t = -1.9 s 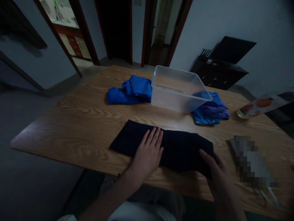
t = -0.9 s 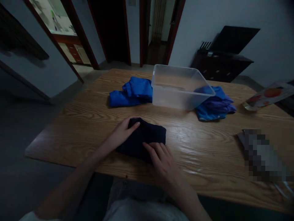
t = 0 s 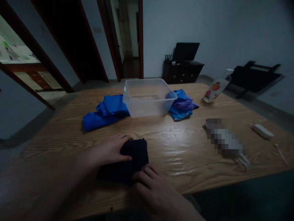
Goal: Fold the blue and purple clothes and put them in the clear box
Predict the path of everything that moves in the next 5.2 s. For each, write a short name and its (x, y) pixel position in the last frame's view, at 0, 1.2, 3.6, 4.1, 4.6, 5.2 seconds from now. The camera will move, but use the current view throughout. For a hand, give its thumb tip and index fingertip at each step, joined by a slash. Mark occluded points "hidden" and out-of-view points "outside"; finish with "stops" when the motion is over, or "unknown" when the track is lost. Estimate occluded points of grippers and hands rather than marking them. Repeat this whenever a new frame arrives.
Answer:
dark navy garment: (127, 162) (140, 98) stops
blue T-shirt with chest logos: (99, 120) (99, 120) (99, 120) (99, 120) (101, 120) (122, 145)
left hand: (130, 156)/(133, 141) (140, 90)/(139, 88) (183, 157)/(174, 137) (122, 127)/(126, 125) (100, 126)/(96, 117) (108, 129)/(109, 132)
right hand: (138, 197)/(136, 191) (162, 157)/(158, 157) (163, 160)/(158, 158) stops

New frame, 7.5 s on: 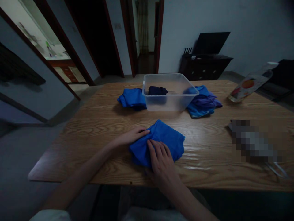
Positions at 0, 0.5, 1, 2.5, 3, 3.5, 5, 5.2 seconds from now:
blue T-shirt with chest logos: (158, 143) (164, 145) (160, 144) (158, 144) (164, 138) (169, 155) (159, 143) (158, 142)
left hand: (151, 132)/(150, 135) (151, 141)/(153, 137) (130, 127)/(129, 128) (124, 157)/(126, 148) (114, 121)/(113, 122) (111, 106)/(114, 109) (118, 116)/(116, 113) (131, 143)/(130, 137)
right hand: (148, 162)/(146, 142) (181, 133)/(177, 130) (209, 133)/(206, 133) (208, 148)/(196, 139) (219, 119)/(214, 119) unknown

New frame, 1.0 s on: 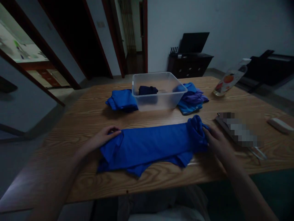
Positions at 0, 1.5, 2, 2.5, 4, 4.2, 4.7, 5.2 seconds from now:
blue T-shirt with chest logos: (154, 145) (151, 146) (155, 140) (163, 155) (152, 144) stops
left hand: (122, 131)/(121, 131) (117, 164)/(119, 154) (101, 128)/(102, 128) (97, 111)/(102, 114) (108, 121)/(105, 117) (124, 148)/(123, 141) (116, 163)/(124, 164) (113, 149)/(117, 145)
right hand: (200, 128)/(197, 129) (200, 143)/(188, 135) (207, 114)/(203, 114) unknown

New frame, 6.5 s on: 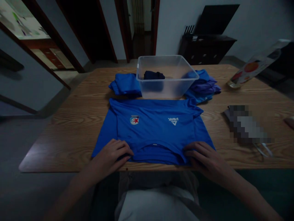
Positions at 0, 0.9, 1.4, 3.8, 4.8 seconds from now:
left hand: (127, 156)/(132, 157) (120, 102)/(116, 98) (115, 98)/(114, 100) unknown
right hand: (191, 158)/(184, 157) (189, 105)/(192, 96) (188, 102)/(187, 102) (212, 129)/(205, 124) (175, 130)/(175, 114)

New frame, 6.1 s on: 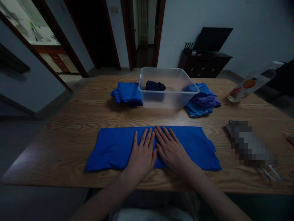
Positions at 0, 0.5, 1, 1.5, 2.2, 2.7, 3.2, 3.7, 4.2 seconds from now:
blue T-shirt with chest logos: (154, 148) (153, 148) (153, 147) (152, 147) (153, 147) (150, 147) (130, 147) (125, 146) (121, 145)
left hand: (156, 149)/(155, 133) (157, 159)/(156, 138) (141, 142)/(140, 128) (130, 145)/(126, 130) (162, 146)/(153, 129) (158, 144)/(153, 132) unknown
right hand: (158, 145)/(153, 132) (158, 157)/(157, 138) (184, 153)/(182, 136) (200, 150)/(207, 136) (201, 147)/(207, 150) (179, 131)/(185, 120) (113, 149)/(105, 139) (101, 162)/(92, 153) (129, 177)/(120, 159)

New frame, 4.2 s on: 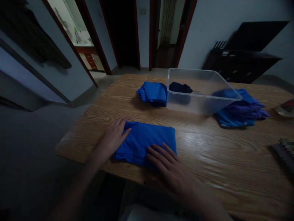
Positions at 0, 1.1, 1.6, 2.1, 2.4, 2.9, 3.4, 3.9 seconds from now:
blue T-shirt with chest logos: (146, 143) (170, 159) (172, 159) (173, 159) (181, 151) (182, 155) (182, 160) (184, 158)
left hand: (131, 128)/(131, 120) (165, 134)/(171, 122) (156, 134)/(153, 131) unknown
right hand: (153, 177)/(146, 156) (203, 187)/(192, 165) (205, 158)/(198, 149) (185, 139)/(179, 134) (198, 129)/(190, 121) (199, 194)/(189, 167) (195, 195)/(183, 167) (198, 149)/(195, 161)

